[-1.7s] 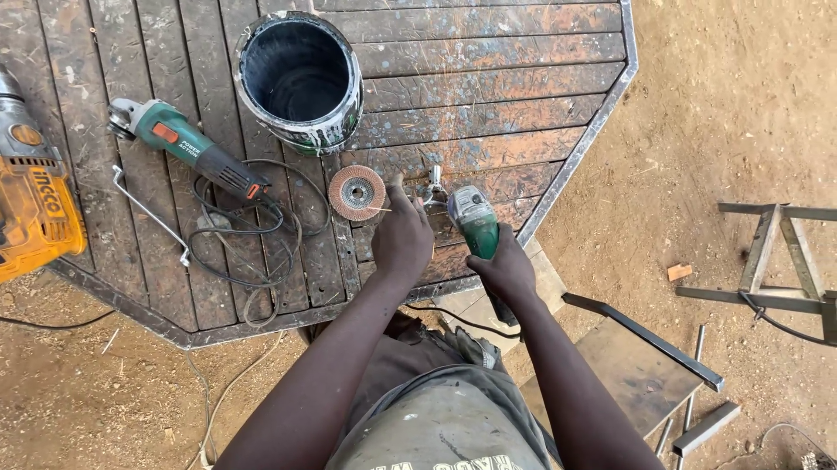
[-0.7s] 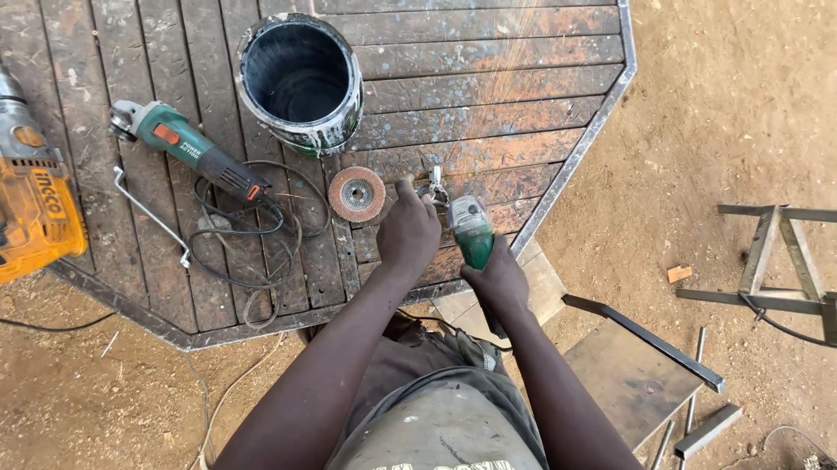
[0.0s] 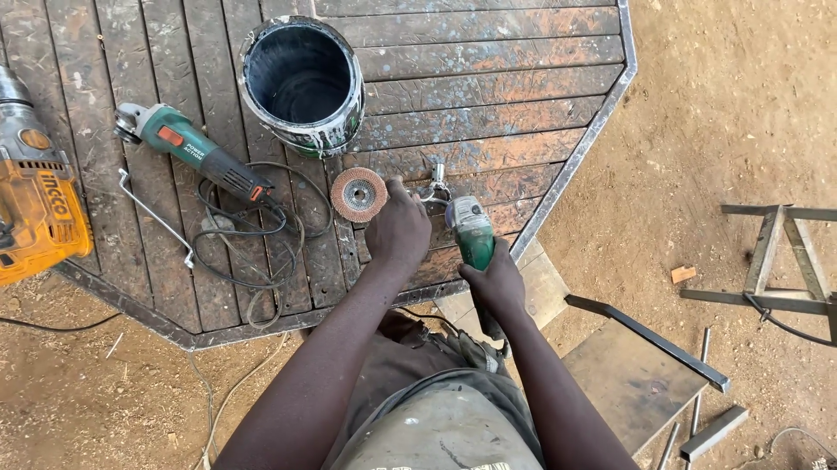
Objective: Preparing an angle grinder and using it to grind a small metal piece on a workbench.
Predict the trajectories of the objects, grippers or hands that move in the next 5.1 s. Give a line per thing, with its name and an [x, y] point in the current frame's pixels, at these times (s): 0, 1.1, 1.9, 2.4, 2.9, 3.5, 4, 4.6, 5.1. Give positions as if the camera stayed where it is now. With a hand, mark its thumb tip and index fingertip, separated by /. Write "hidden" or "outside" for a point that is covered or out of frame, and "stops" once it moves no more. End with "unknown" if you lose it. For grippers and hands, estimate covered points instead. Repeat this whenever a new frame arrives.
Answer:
green angle grinder with sanding disc: [477, 253] [479, 235] [450, 242] [446, 239] [462, 248] [476, 257] [468, 235] [464, 227] [477, 241]
bent silver metal lever piece: [434, 192] [424, 200] [410, 220] [407, 218] [413, 208] [422, 191] [421, 196] [417, 203] [411, 193]
left hand: [417, 198]/[400, 184] [391, 229]/[374, 215] [375, 251]/[375, 247] [371, 250]/[371, 248] [371, 248]/[373, 248] [384, 243]/[398, 255] [386, 243]/[401, 258] [397, 249]/[404, 262] [400, 255]/[398, 268]
right hand: [460, 269]/[491, 241] [461, 253]/[493, 224] [435, 263]/[465, 230] [430, 260]/[461, 229] [440, 260]/[466, 247] [462, 260]/[471, 253] [448, 234]/[463, 228] [440, 230]/[460, 221] [453, 248]/[473, 234]

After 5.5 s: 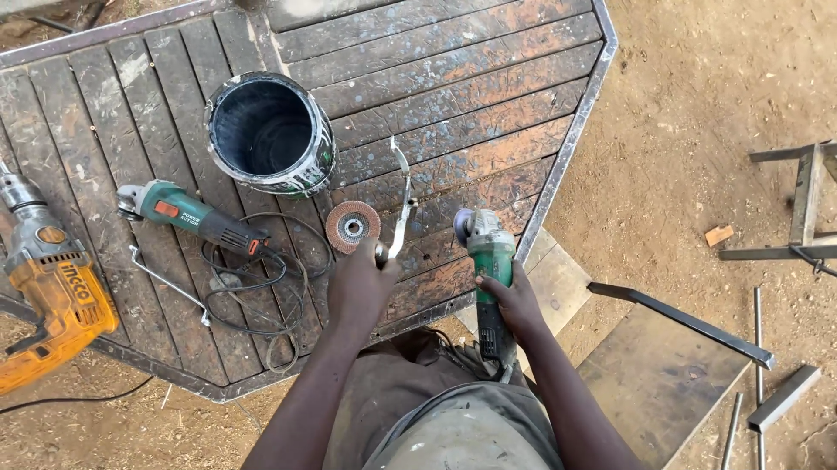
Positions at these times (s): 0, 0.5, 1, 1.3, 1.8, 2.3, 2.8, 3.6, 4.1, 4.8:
green angle grinder with sanding disc: [492, 274] [496, 277] [470, 248] [446, 221] [445, 216] [449, 235] [443, 248] stops
bent silver metal lever piece: [405, 202] [425, 178] [421, 183] [405, 192] stops
left hand: [392, 263]/[388, 262] [416, 189]/[411, 177] [390, 139]/[390, 162] [379, 138]/[380, 161] [370, 139]/[371, 152] [367, 134]/[371, 152] [359, 133]/[362, 153] stops
right hand: [471, 278]/[489, 267] [472, 280]/[487, 270] [450, 263]/[481, 233] [437, 239]/[457, 204] [437, 238]/[455, 196] [437, 257]/[457, 225] [431, 267]/[454, 234] [430, 266]/[454, 235] [425, 262]/[453, 235] [426, 257]/[450, 235]

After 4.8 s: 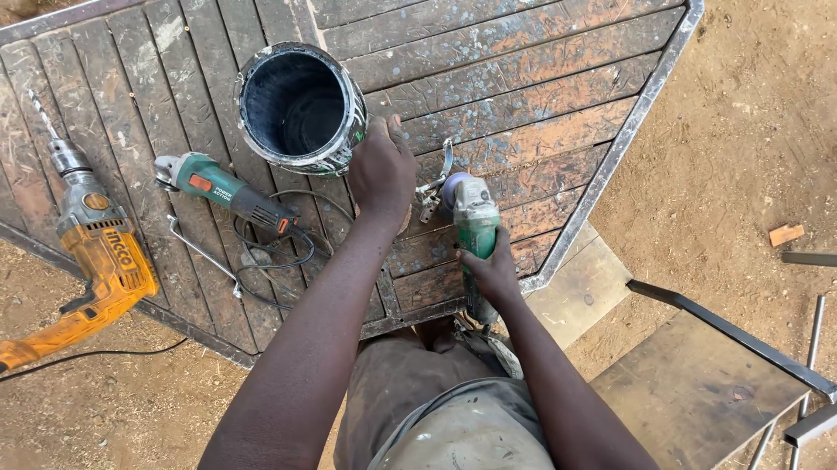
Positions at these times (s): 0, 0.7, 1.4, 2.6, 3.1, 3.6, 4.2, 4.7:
green angle grinder with sanding disc: [477, 242] [461, 262] [462, 272] [475, 225] [508, 261] [555, 283] [571, 254] [544, 244]
bent silver metal lever piece: [437, 181] [443, 176] [439, 179] [430, 203] [443, 180] [458, 151] [478, 115] [478, 115]
left hand: [394, 120]/[393, 136] [393, 119]/[395, 135] [393, 121]/[394, 138] [400, 121]/[398, 137] [419, 128]/[415, 146] [497, 94]/[474, 112] [539, 314]/[516, 280] [514, 328]/[497, 294]
right hand: [457, 252]/[485, 228] [442, 276]/[464, 251] [443, 276]/[455, 259] [453, 247]/[483, 203] [484, 266]/[497, 254] [559, 276]/[545, 275] [589, 235]/[555, 234] [563, 225]/[529, 234]

